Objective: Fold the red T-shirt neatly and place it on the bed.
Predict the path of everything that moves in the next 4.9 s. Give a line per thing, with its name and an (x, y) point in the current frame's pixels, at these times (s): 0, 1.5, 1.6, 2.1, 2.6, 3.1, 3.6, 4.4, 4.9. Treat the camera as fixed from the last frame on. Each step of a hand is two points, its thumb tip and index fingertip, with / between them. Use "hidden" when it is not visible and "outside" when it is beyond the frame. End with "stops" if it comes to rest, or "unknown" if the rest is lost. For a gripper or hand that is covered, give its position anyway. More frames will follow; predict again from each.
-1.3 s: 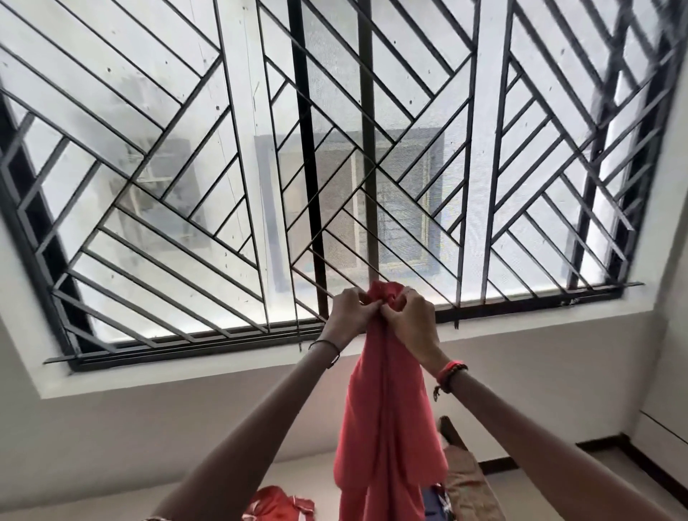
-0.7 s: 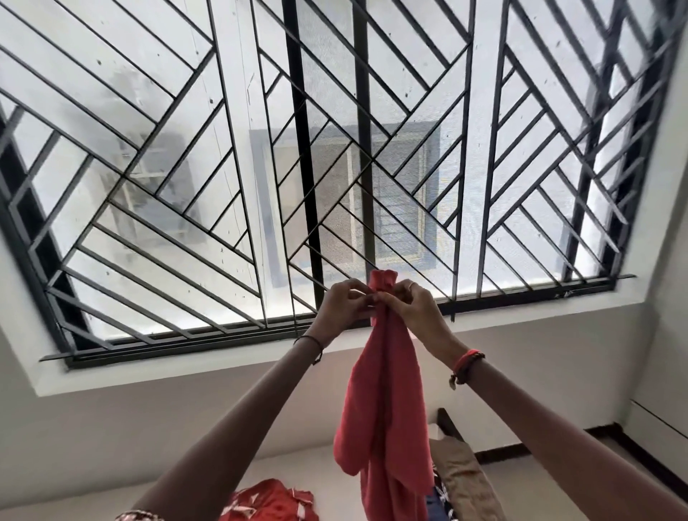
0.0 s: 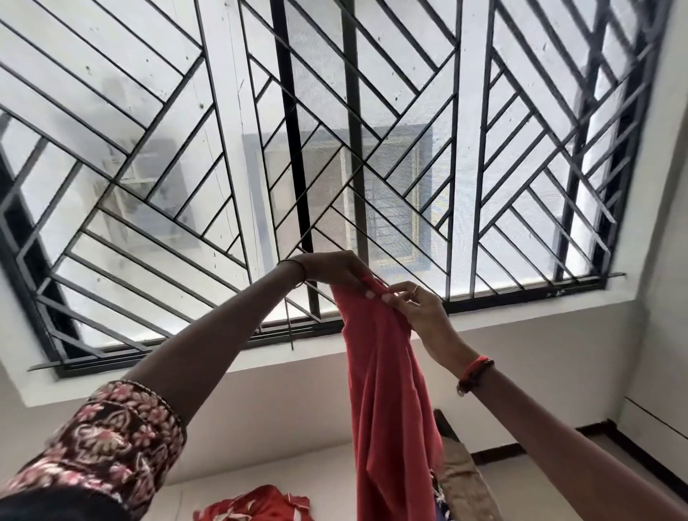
plain red T-shirt: (392, 403) (357, 354) (355, 358) (341, 377) (342, 376) (347, 428) (340, 418) outside outside
left hand: (366, 294)/(373, 294) (331, 211)/(338, 209) (318, 219)/(324, 215) (279, 268)/(286, 264) (268, 279)/(285, 279) (268, 315)/(293, 307) (283, 320)/(286, 318) outside outside
right hand: (383, 298)/(387, 296) (415, 377)/(409, 378) (429, 372)/(419, 380) (456, 332)/(443, 330) (460, 315)/(449, 312) (462, 329)/(455, 326) (420, 356)/(417, 343) outside outside

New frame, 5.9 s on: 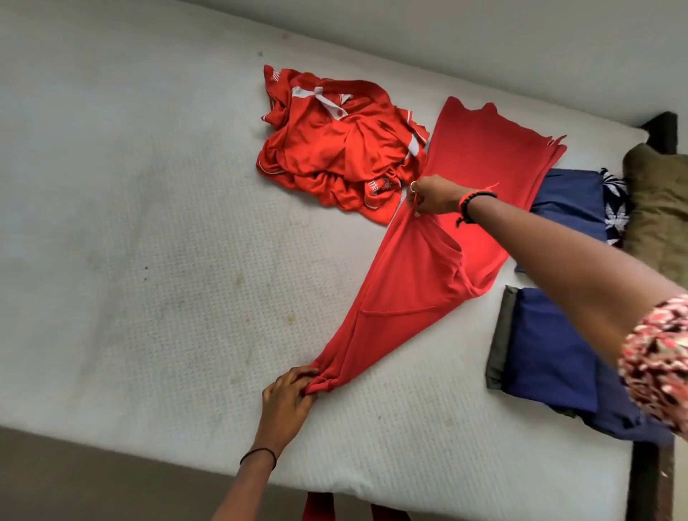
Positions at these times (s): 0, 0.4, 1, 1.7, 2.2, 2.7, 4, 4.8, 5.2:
plain red T-shirt: (441, 236) (446, 227) (455, 242) (450, 278) (455, 260) (453, 260) (453, 288) (449, 283) (449, 280)
left hand: (316, 392)/(325, 376) (325, 388)/(309, 357) (358, 413)/(353, 414) (341, 386)/(400, 375) (388, 367)/(385, 345) (392, 338)/(380, 353) (381, 386)/(405, 350) (419, 301)/(404, 285) (407, 312)/(394, 299)
right hand: (422, 213)/(415, 205) (407, 270)/(398, 244) (362, 381)/(361, 343) (390, 438)/(375, 396) (422, 311)/(422, 310) (415, 293)/(425, 296) (413, 404)/(409, 353) (461, 287)/(454, 281) (446, 289)/(441, 274)

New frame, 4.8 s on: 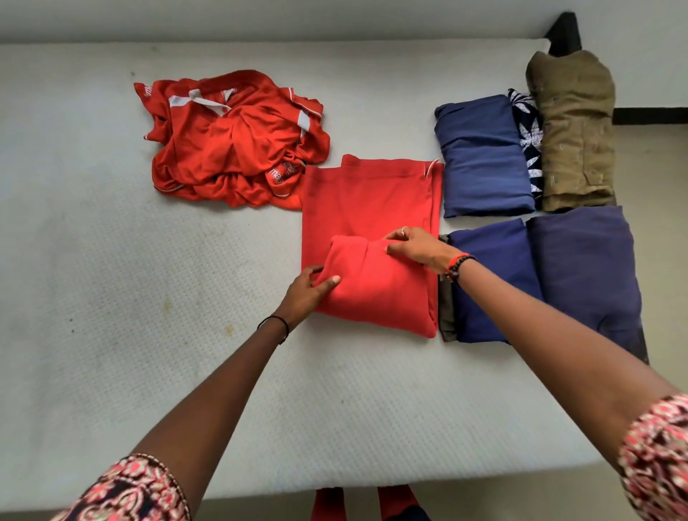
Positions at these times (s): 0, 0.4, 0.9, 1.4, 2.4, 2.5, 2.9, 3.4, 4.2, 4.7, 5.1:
plain red T-shirt: (372, 249) (371, 247) (370, 248) (369, 241) (370, 240) (370, 241) (370, 275) (372, 309) (368, 292) stops
left hand: (340, 276)/(328, 265) (331, 291)/(322, 282) (326, 246)/(320, 251) (321, 217)/(320, 207) (324, 295)/(353, 272) (324, 295)/(351, 272) (308, 324)/(346, 290) (324, 298)/(327, 296) (348, 255)/(347, 229) (360, 261)/(354, 231) (358, 306)/(357, 333)
right hand: (387, 250)/(381, 246) (373, 257)/(366, 243) (382, 252)/(386, 250) (381, 237)/(386, 215) (403, 317)/(387, 272) (413, 315)/(388, 272) (403, 350)/(384, 301) (415, 305)/(394, 297) (378, 268)/(377, 245) (372, 259)/(379, 243) (373, 258)/(381, 248)

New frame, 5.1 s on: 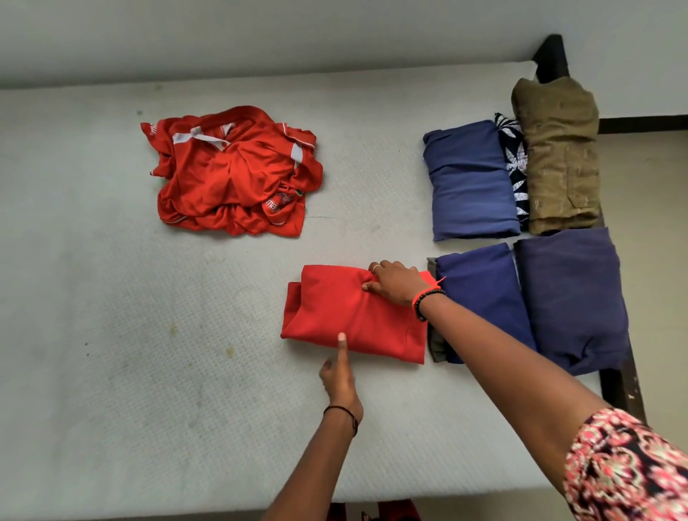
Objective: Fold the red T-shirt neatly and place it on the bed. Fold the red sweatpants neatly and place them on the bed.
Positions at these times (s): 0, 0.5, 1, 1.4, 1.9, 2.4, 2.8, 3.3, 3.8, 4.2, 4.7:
plain red T-shirt: (357, 312) (356, 311) (390, 294) (396, 189) (389, 189) (394, 191) (389, 180) stops
red jersey with white trim: (235, 172) (235, 172) (235, 172) (235, 172) (235, 172) (235, 172) (235, 172) (235, 172) (230, 173) (228, 177) (259, 217)
left hand: (348, 331)/(348, 357) (342, 303)/(332, 297) (360, 282)/(366, 280) (381, 168)/(360, 158) (367, 208)/(355, 212) (357, 242)/(362, 250) (347, 256)/(354, 257) (240, 233)/(249, 233) (224, 203)/(224, 196) (220, 230)/(218, 225) (171, 189)/(200, 157)
right hand: (364, 283)/(372, 272) (362, 285)/(376, 290) (424, 269)/(389, 282) (423, 162)/(423, 163) (414, 196)/(421, 170) (429, 239)/(422, 216) (414, 259)/(408, 250) (315, 249)/(317, 247) (292, 162)/(314, 138) (281, 206)/(290, 187) (292, 220)/(308, 225)

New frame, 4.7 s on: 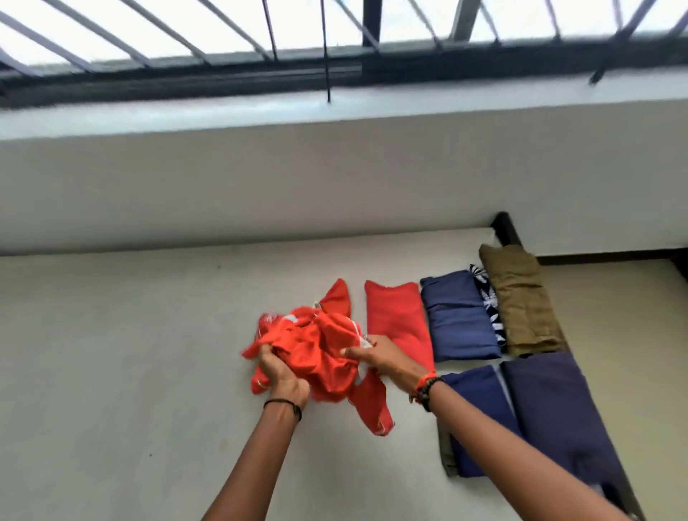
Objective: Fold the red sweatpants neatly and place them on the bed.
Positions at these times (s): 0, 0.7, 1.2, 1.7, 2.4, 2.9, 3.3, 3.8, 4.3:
red jersey with white trim: (317, 352) outside hidden hidden hidden hidden hidden hidden hidden
left hand: (270, 338)/(287, 318) (541, 300)/(574, 310) unknown
right hand: (340, 356)/(349, 359) outside unknown

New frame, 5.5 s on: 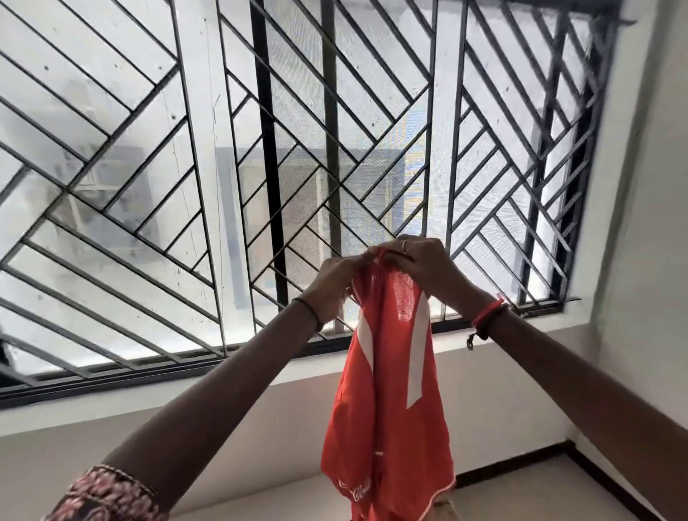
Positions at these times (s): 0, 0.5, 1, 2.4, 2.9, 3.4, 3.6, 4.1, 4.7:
red jersey with white trim: (389, 392) (392, 404) (375, 405) (386, 424) (388, 434) (383, 451) (381, 461) (372, 470) (372, 494)
left hand: (378, 254)/(380, 266) (383, 265)/(373, 275) (379, 277)/(374, 272) (393, 322)/(391, 325) (390, 352)/(391, 330) (386, 350)/(388, 354) (394, 354)/(391, 354) (386, 360)/(388, 362) (388, 371)/(389, 374)
right hand: (384, 255)/(378, 247) (386, 263)/(378, 262) (380, 274)/(378, 272) (391, 279)/(386, 264) (391, 296)/(380, 290) (390, 317)/(405, 324) (388, 354)/(395, 350) (387, 362)/(389, 362) (397, 370)/(404, 365)

